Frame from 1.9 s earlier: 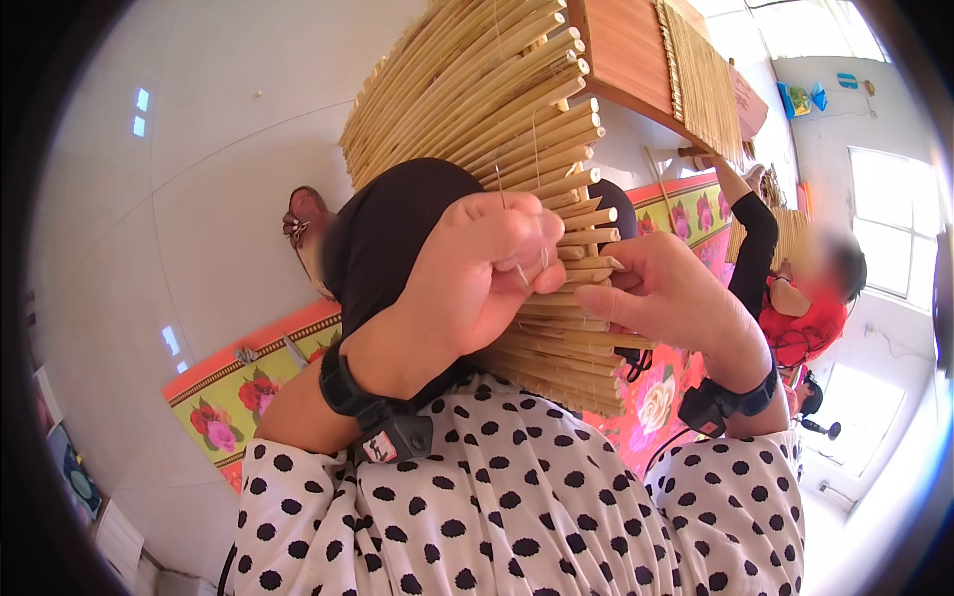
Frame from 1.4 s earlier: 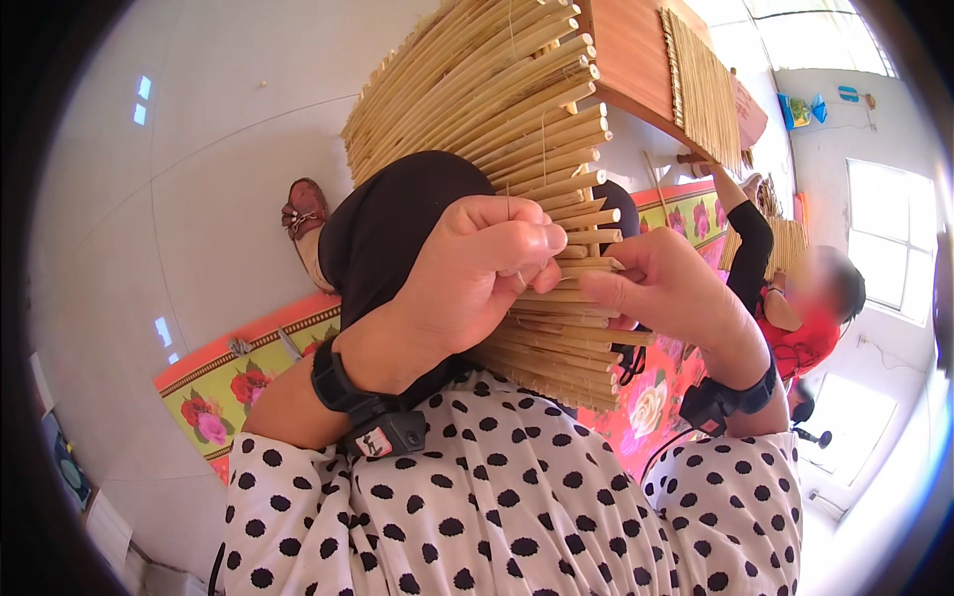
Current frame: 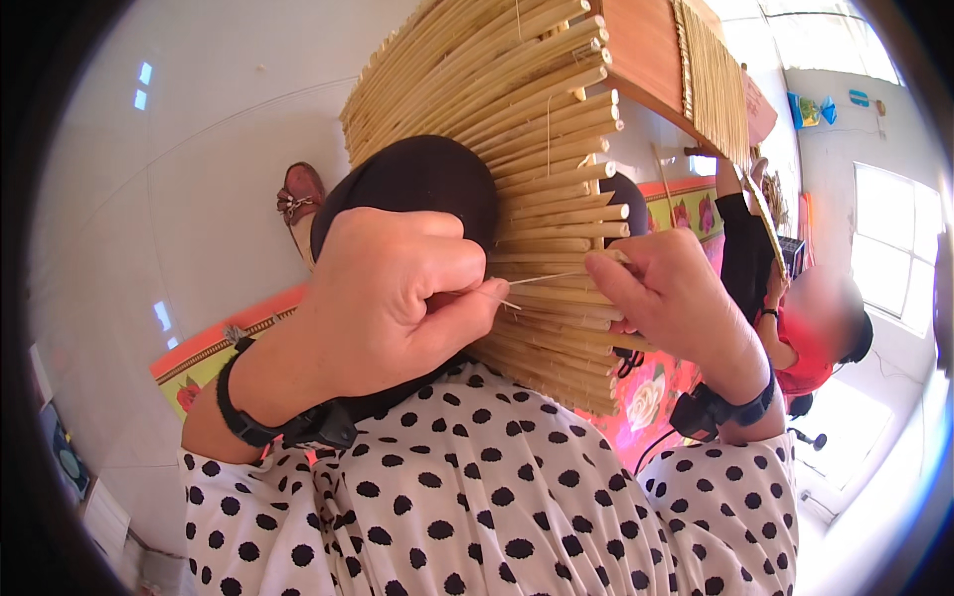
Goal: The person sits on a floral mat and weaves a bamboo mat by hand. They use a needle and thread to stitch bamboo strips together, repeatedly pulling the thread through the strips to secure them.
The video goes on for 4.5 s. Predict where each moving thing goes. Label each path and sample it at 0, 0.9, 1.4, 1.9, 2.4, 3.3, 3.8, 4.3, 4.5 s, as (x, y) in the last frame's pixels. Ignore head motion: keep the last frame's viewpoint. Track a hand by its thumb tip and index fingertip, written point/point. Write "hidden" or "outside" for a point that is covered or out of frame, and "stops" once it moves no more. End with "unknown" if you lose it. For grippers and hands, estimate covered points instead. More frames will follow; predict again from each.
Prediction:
bamboo stick mat: (529, 164) (526, 142) (527, 147) (527, 149) (524, 144) (531, 163) (541, 160) (532, 144) (535, 136)
needle with thread: (507, 302) hidden hidden hidden hidden (494, 265) (451, 279) hidden hidden
left hand: (487, 285)/(427, 303) (515, 270)/(522, 266) (519, 272)/(529, 266) (518, 273)/(529, 264) (529, 279)/(538, 277) (467, 272)/(474, 265) (426, 286)/(442, 281) (441, 279)/(466, 269) (437, 281)/(461, 268)
right hand: (588, 257)/(630, 302) (592, 253)/(624, 297) (592, 254)/(621, 297) (593, 253)/(622, 297) (587, 259)/(613, 300) (560, 319)/(571, 267) (551, 337)/(569, 267) (542, 346)/(556, 275) (541, 347)/(555, 276)

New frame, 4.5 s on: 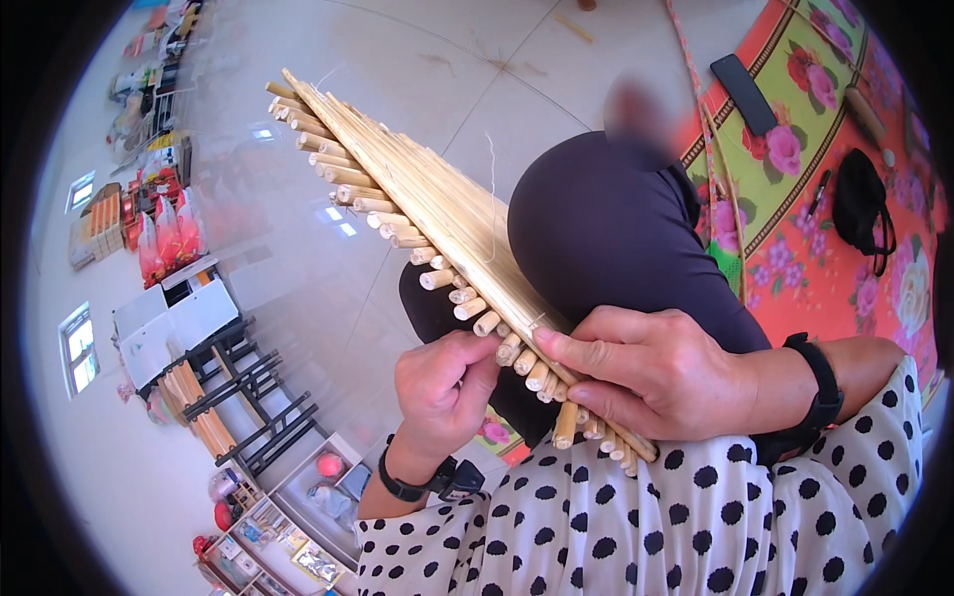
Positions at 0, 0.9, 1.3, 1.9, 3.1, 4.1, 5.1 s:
bamboo stick mat: (447, 231) (418, 277) (451, 273) (440, 232) (501, 212) (498, 212) (462, 225)
needle with thread: hidden hidden hidden (568, 293) (507, 340) (528, 325) (531, 318)
left hand: (493, 354)/(496, 344) (464, 406)/(463, 379) (493, 349)/(476, 354) (525, 338)/(499, 341) (503, 349)/(489, 351) (514, 362)/(501, 360) (501, 343)/(509, 318)
right hand: (576, 393)/(541, 336) (560, 425)/(498, 372) (575, 370)/(571, 351) (550, 362)/(611, 349) (598, 301)/(646, 317) (589, 300)/(641, 318) (616, 351)/(580, 300)

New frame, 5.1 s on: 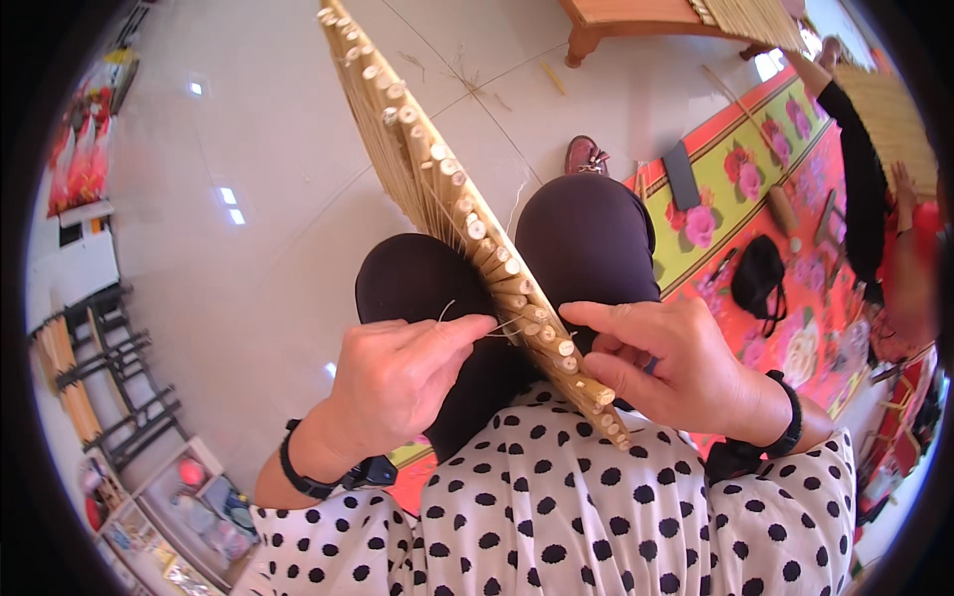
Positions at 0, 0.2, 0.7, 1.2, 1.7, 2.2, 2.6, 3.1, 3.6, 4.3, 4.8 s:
bamboo stick mat: (462, 216) (467, 227) (448, 223) (428, 217) (444, 233) (447, 241) (456, 228) (482, 277) (444, 286) (395, 130) (457, 160)
needle with thread: (504, 325) (491, 332) (469, 347) (474, 341) (479, 336) (539, 297) (554, 279) hidden hidden hidden hidden
left hand: (464, 347)/(486, 321) (455, 353)/(475, 333) (447, 360)/(457, 347) (441, 359)/(452, 351) (453, 347)/(459, 339) (475, 329)/(459, 323) (486, 315)/(474, 297) (393, 241)/(420, 165) (400, 196)/(399, 177) (342, 159)/(322, 169) (483, 249)/(417, 171)
right hand: (593, 360)/(568, 311) (578, 371)/(554, 312) (559, 400)/(540, 325) (554, 409)/(527, 337) (563, 385)/(533, 312) (566, 377)/(530, 307) (566, 361)/(532, 297) (589, 325)/(549, 270) (564, 393)/(537, 308) (483, 246)/(439, 144) (487, 195)/(509, 95)

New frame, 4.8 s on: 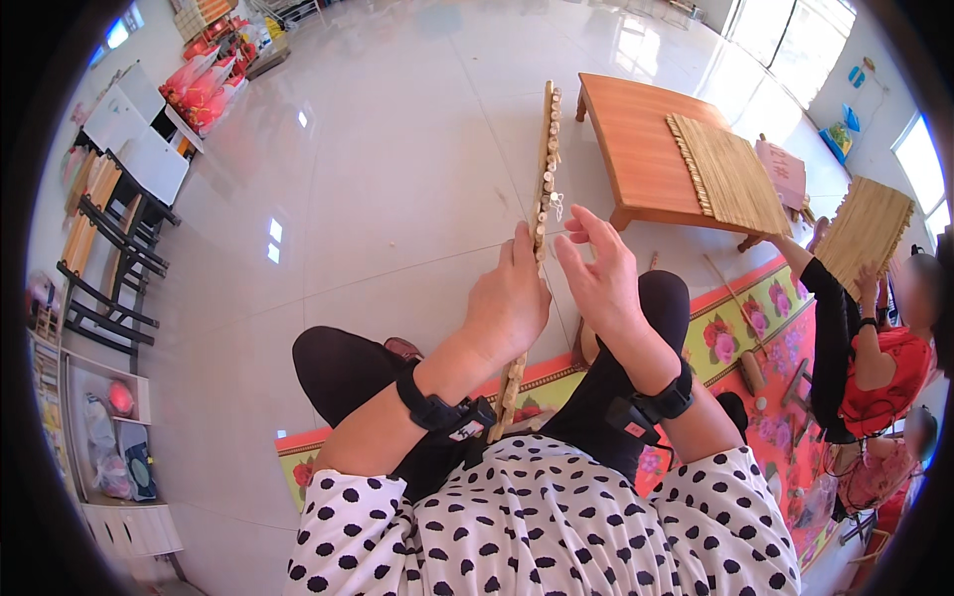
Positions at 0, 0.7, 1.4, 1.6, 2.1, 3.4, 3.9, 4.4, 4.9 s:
bamboo stick mat: (540, 231) (572, 226) (560, 219) (561, 217) (560, 231) (548, 205) stops
needle with thread: hidden hidden hidden hidden (535, 246) (497, 240) (466, 222) (464, 215) (461, 208)
left hand: (534, 283)/(518, 229) (594, 323)/(569, 255) (574, 238)/(569, 249) (580, 233)/(572, 246) (495, 218)/(516, 244) (468, 237)/(465, 232) (444, 231)/(452, 214) (512, 253)/(514, 236) (428, 162)/(432, 188)
right hand: (554, 240)/(573, 207) (586, 229)/(613, 254) (586, 227)/(608, 254) (586, 229)/(608, 256) (579, 234)/(605, 263) (516, 265)/(534, 273) (517, 264)/(545, 272) (522, 281)/(547, 275) (508, 288)/(534, 271)

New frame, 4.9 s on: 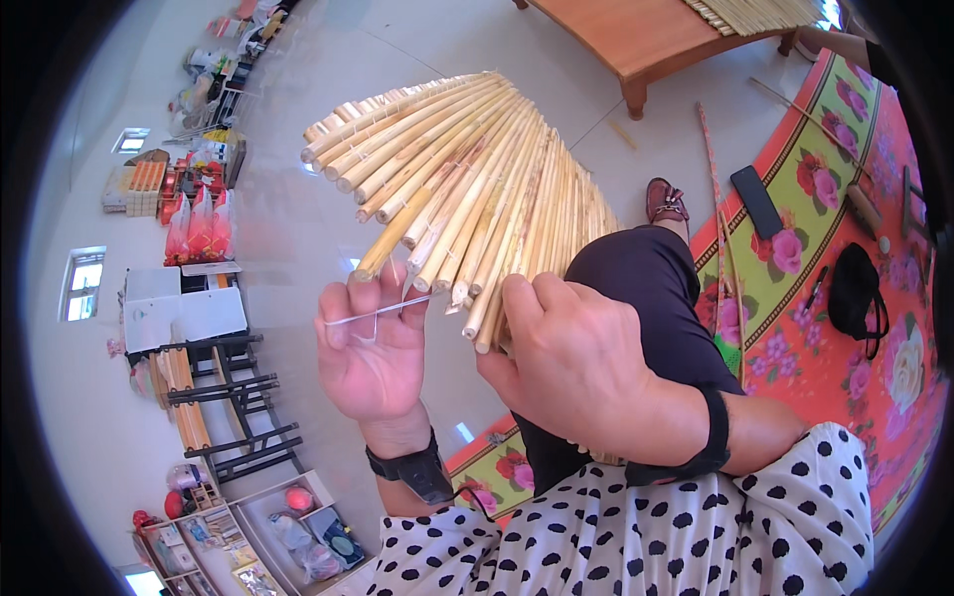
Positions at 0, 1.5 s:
bamboo stick mat: (499, 209) (454, 210)
left hand: (306, 303)/(331, 326) (303, 335)/(339, 345)
right hand: (502, 346)/(519, 312) (473, 315)/(465, 249)

